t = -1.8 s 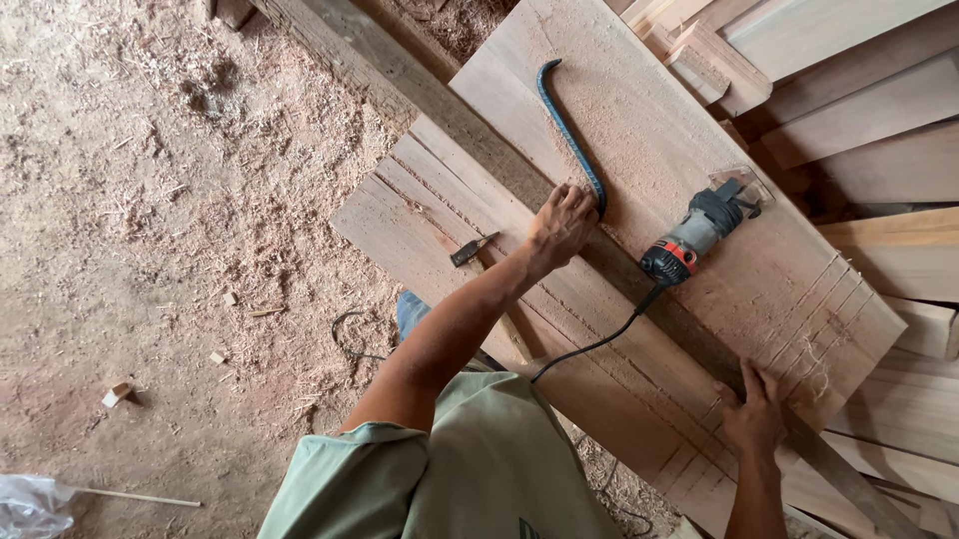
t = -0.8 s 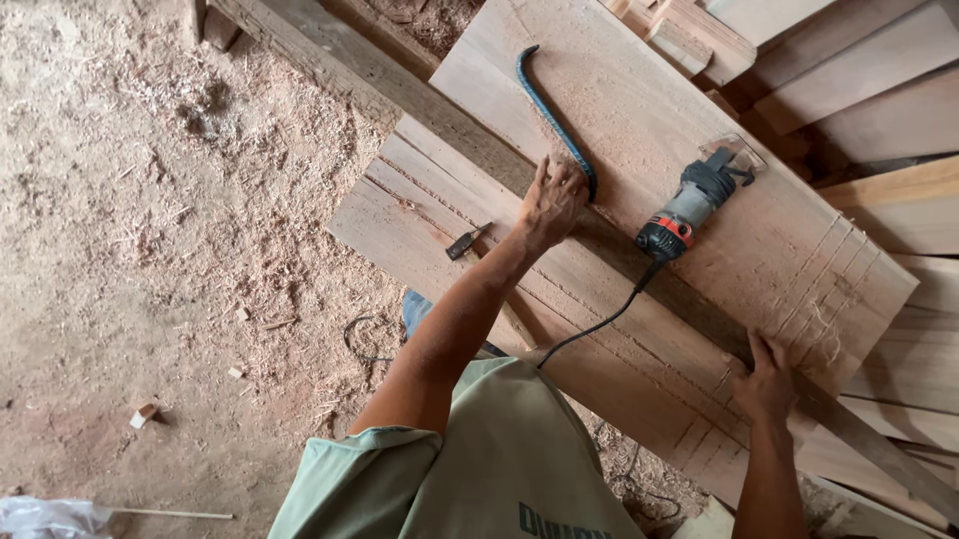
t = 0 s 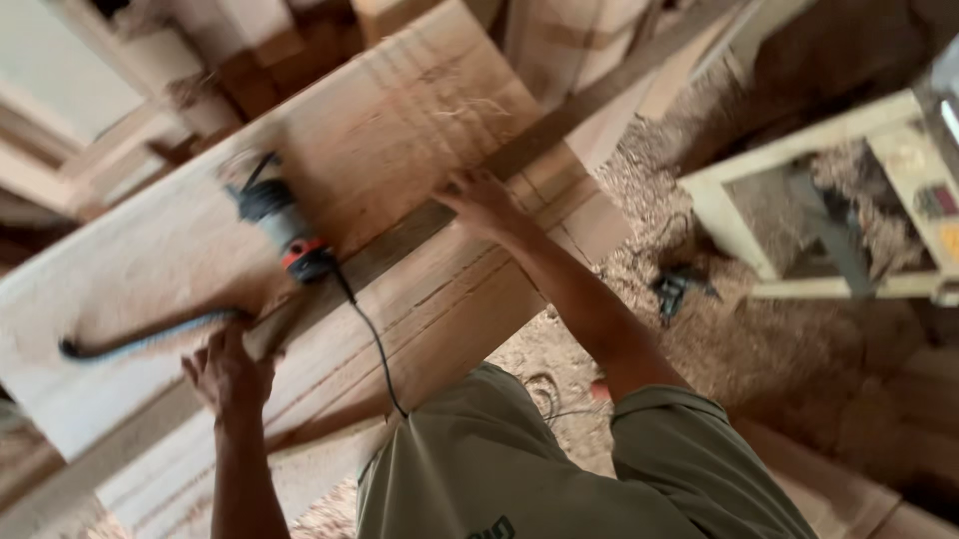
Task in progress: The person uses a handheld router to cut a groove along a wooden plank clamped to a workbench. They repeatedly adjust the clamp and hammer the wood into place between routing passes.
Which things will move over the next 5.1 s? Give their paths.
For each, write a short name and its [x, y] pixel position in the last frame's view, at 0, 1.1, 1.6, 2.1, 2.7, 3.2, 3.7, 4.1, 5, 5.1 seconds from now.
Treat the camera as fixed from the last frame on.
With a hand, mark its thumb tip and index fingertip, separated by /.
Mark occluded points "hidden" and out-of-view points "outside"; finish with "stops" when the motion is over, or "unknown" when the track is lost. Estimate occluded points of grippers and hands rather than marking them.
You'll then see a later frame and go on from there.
wooden-handled hammer: [300, 440] [300, 440] [300, 440] [268, 443] [321, 360] [158, 410] [133, 452] [210, 415] [350, 375] [359, 366]
long dark wooden guide strip: [352, 274] [344, 269] [333, 295] [329, 292] [325, 289] [312, 293] [310, 310] [299, 326] [295, 266] [295, 266]
left hand: [280, 356]/[245, 325] [275, 356]/[240, 324] [286, 346]/[268, 324] [272, 359]/[255, 322] [285, 354]/[244, 327] [241, 378]/[246, 339] [235, 389]/[205, 398] [272, 380]/[233, 383] [291, 398]/[249, 373] [290, 400]/[252, 374]
right hand: [459, 211]/[431, 191] [446, 203]/[421, 184] [291, 298]/[284, 285] [308, 457]/[301, 436] [338, 374]/[353, 364] [193, 415]/[158, 394] [160, 456]/[111, 449] [238, 432]/[220, 409] [319, 399]/[332, 398] [329, 390]/[342, 389]

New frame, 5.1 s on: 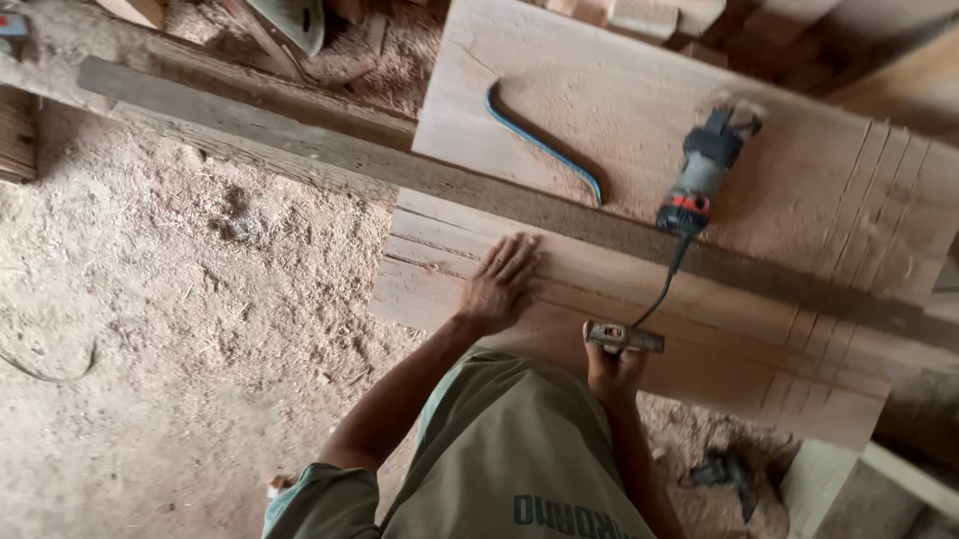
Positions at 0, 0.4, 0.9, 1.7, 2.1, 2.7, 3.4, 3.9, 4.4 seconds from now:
wooden-handled hammer: [620, 338] [659, 362] [773, 398] [846, 442] [871, 428] outside outside [951, 313] [894, 329]
left hand: [535, 294]/[537, 250] [539, 276]/[543, 256] [775, 321]/[774, 316] [849, 303]/[857, 259] [850, 301]/[847, 257] [844, 298]/[843, 256] [840, 292]/[847, 246] [834, 284]/[848, 240] [881, 256]/[862, 258]
right hand: [589, 330]/[598, 340] [629, 357]/[635, 355] [740, 393]/[749, 408] [813, 437]/[806, 444] [836, 424]/[826, 429] [941, 368]/[958, 356] [932, 378]/outside [890, 348]/[932, 333] [856, 358]/[842, 353]

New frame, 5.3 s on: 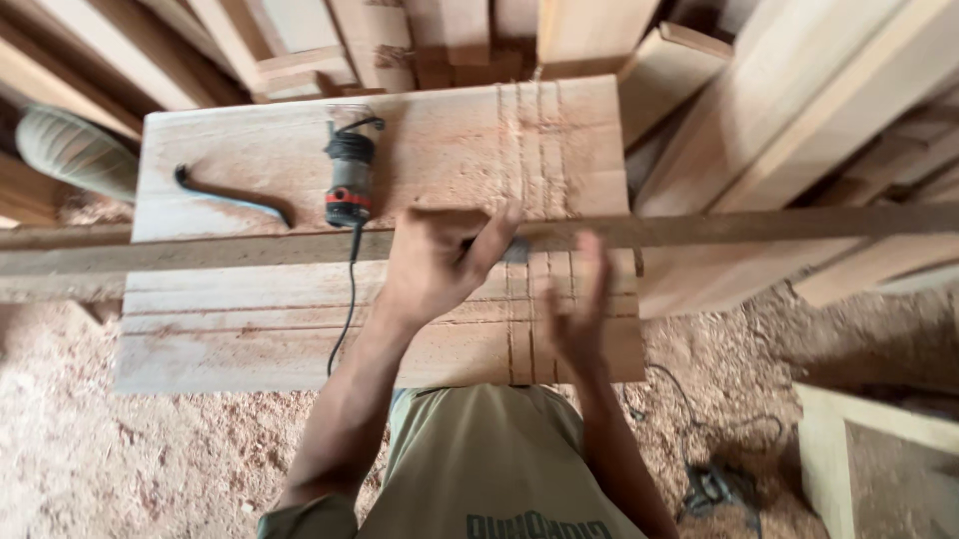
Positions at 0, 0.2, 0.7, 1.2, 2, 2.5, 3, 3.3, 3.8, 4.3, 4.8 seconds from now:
wooden-handled hammer: [502, 249] [486, 227] [442, 227] [421, 319] [499, 161] [569, 146] [569, 146] [569, 146] [569, 146] hidden hidden
gray and red handheld router: [351, 174] [351, 174] [351, 174] [351, 174] [351, 174] [351, 174] [461, 171] [439, 257] [304, 397] [185, 389] [195, 365]
left hand: [498, 229]/[482, 263] [505, 208]/[494, 205] [457, 219]/[440, 220] [411, 296]/[424, 306] [367, 314]/[378, 297] [457, 207]/[427, 185] [480, 194]/[475, 194] [457, 299]/[480, 282] [335, 401]/[343, 431] [229, 394]/[221, 413] [206, 361]/[182, 392]
right hand: [544, 286]/[571, 256] [584, 276]/[622, 243] [523, 302]/[543, 277] [413, 363]/[424, 337] [493, 185]/[508, 163] [483, 335]/[490, 319] [468, 381]/[473, 372] [374, 388]/[378, 374] [346, 408]/[374, 393] [218, 375]/[246, 361] [226, 359]/[252, 350]

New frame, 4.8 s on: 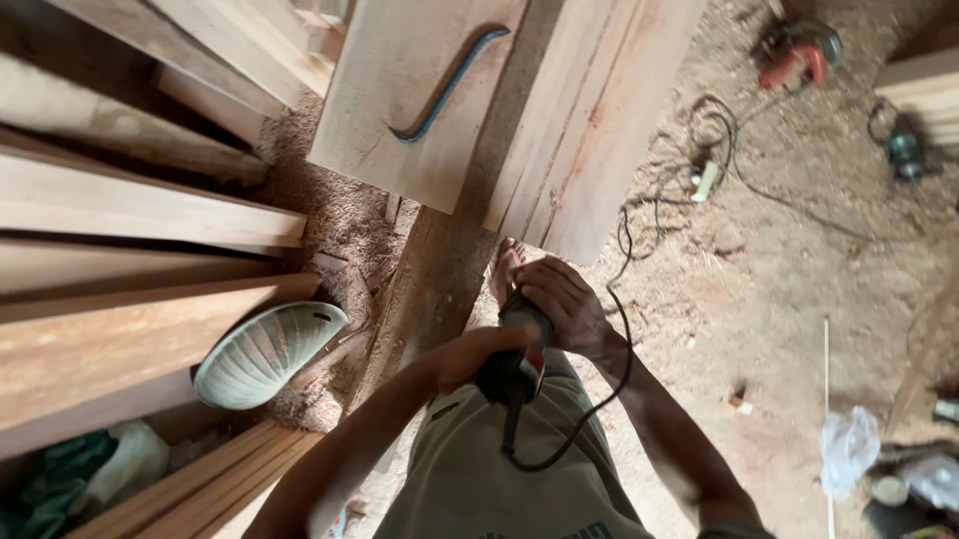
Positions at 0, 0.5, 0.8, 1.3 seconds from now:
gray and red handheld router: [517, 347] [549, 288] [534, 293] [525, 293]
left hand: [523, 327]/[539, 367] [527, 317]/[525, 281] [528, 315]/[524, 283] [483, 280]/[487, 257]
right hand: [522, 322]/[528, 288] [547, 279]/[548, 247] [533, 292]/[532, 265] [489, 286]/[533, 257]

